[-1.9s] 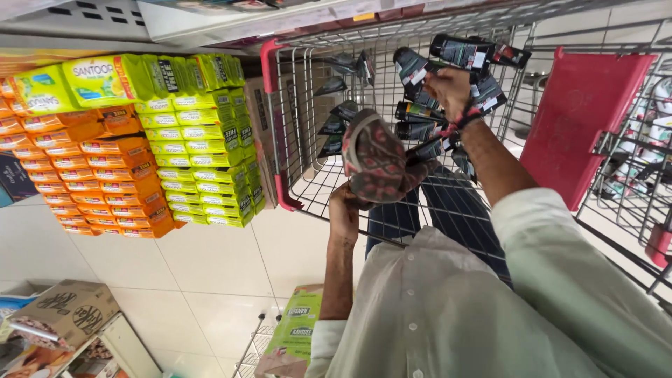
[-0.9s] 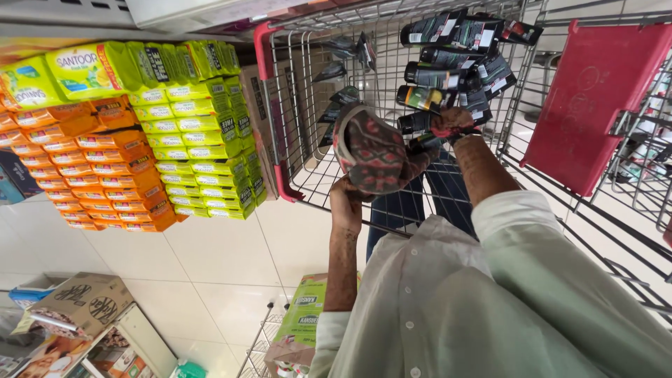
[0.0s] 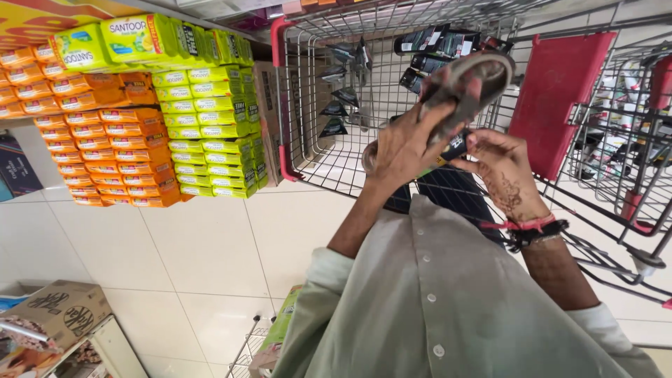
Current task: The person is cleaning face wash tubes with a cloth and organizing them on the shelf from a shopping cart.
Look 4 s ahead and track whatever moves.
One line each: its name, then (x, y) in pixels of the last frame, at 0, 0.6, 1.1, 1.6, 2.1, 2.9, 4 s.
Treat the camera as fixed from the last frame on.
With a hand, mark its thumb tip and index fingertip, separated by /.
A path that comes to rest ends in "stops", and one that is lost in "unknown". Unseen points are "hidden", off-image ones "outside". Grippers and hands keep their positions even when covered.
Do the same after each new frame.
grey cloth with red pattern: (462, 94) (440, 121) (453, 99) (436, 76) (436, 102) (425, 114) (413, 113)
black and yellow Garnier face wash tube: (449, 150) (454, 143) (444, 157) (430, 161) (417, 164) (421, 168) (441, 130)
left hand: (449, 141)/(448, 107) (418, 128)/(413, 100) (463, 121)/(454, 90) (453, 124)/(435, 94) (395, 100)/(402, 101) (398, 102)/(413, 100) (375, 107)/(391, 126)
right hand: (471, 146)/(464, 138) (496, 127)/(490, 124) (474, 137)/(461, 132) (454, 146)/(441, 142) (450, 139)/(440, 140) (447, 141)/(445, 139) (478, 139)/(475, 135)

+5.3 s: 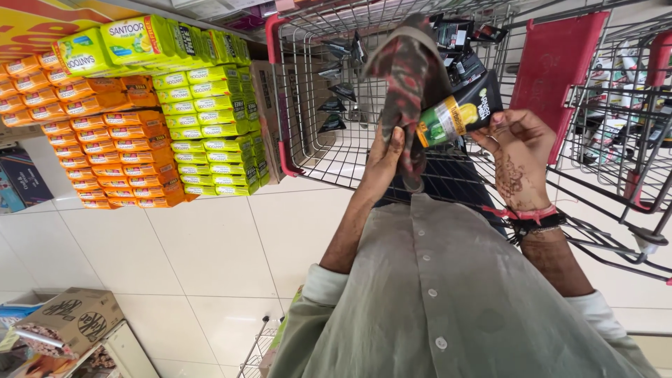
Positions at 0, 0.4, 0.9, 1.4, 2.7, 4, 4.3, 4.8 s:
grey cloth with red pattern: (405, 84) (404, 101) (403, 116) (438, 77) (429, 100) (433, 67) (422, 76) (423, 78)
black and yellow Garnier face wash tube: (458, 113) (442, 119) (438, 129) (442, 150) (439, 153) (456, 156) (451, 149) (458, 136)
left hand: (396, 133)/(404, 117) (378, 132)/(369, 114) (368, 128)/(385, 115) (419, 139)/(417, 116) (427, 137)/(417, 108) (461, 114)/(452, 82) (441, 113)/(426, 83) (442, 139)/(436, 109)
right hand: (496, 122)/(496, 121) (487, 129)/(485, 130) (489, 130)/(486, 129) (471, 132)/(474, 131) (471, 124)/(467, 129) (488, 105)/(454, 91) (481, 107)/(452, 110) (487, 103)/(468, 105)

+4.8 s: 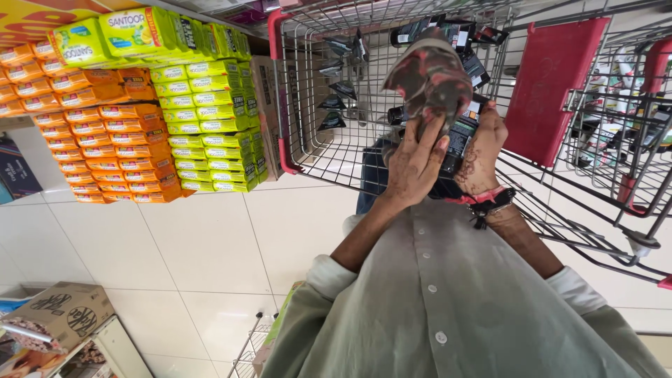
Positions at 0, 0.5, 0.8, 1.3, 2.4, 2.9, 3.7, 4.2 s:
grey cloth with red pattern: (430, 82) (410, 99) (382, 91) (359, 102) hidden hidden hidden hidden
black and yellow Garnier face wash tube: (460, 139) (462, 128) (449, 139) (432, 91) hidden hidden hidden hidden
left hand: (446, 142)/(440, 112) (401, 117)/(397, 98) (407, 114)/(383, 97) (431, 140)/(429, 114) unknown
right hand: (490, 107)/(471, 108) (491, 110)/(471, 109) (484, 97)/(456, 108) (459, 104)/(440, 58) unknown

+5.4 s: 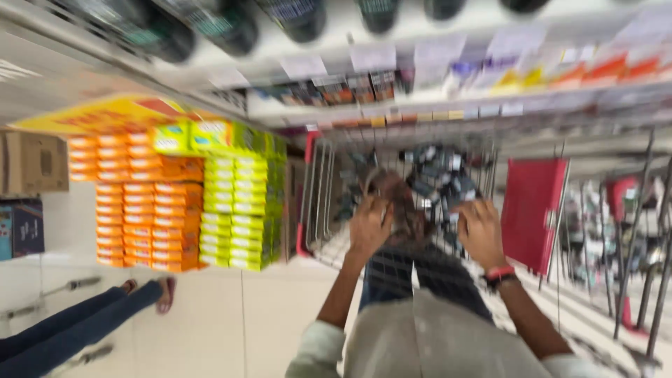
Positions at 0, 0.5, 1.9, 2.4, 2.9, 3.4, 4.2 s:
grey cloth with red pattern: (393, 202) (397, 195) (389, 200) (404, 206) (429, 208) (453, 238) (439, 239)
black and yellow Garnier face wash tube: hidden (426, 184) (424, 191) (465, 224) (488, 243) (465, 260) (460, 267)
left hand: (390, 208)/(387, 202) (411, 226)/(404, 222) (380, 217)/(385, 219) (410, 246)/(407, 239) (477, 272)/(472, 255) (448, 209)/(442, 199) (438, 202)/(440, 199)
right hand: (463, 216)/(456, 211) (470, 220)/(464, 220) (448, 201)/(439, 202) (495, 226)/(488, 225) (498, 243)/(489, 248) (489, 249)/(476, 245) (462, 249)/(465, 239)

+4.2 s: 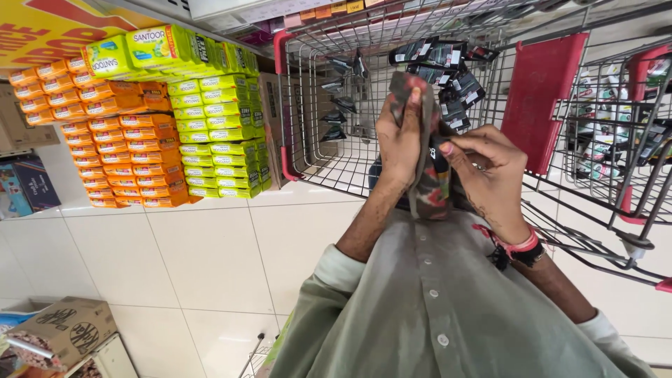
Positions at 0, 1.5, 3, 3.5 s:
grey cloth with red pattern: (422, 142) (447, 122) (439, 107) (437, 122)
black and yellow Garnier face wash tube: (441, 168) (480, 99) (481, 117) (463, 112)
left hand: (420, 97)/(423, 95) (438, 122)/(432, 104) (458, 167)/(431, 128) (392, 123)/(397, 110)
right hand: (445, 148)/(448, 137) (497, 93)/(480, 88) (497, 108)/(474, 98) (497, 110)/(487, 94)

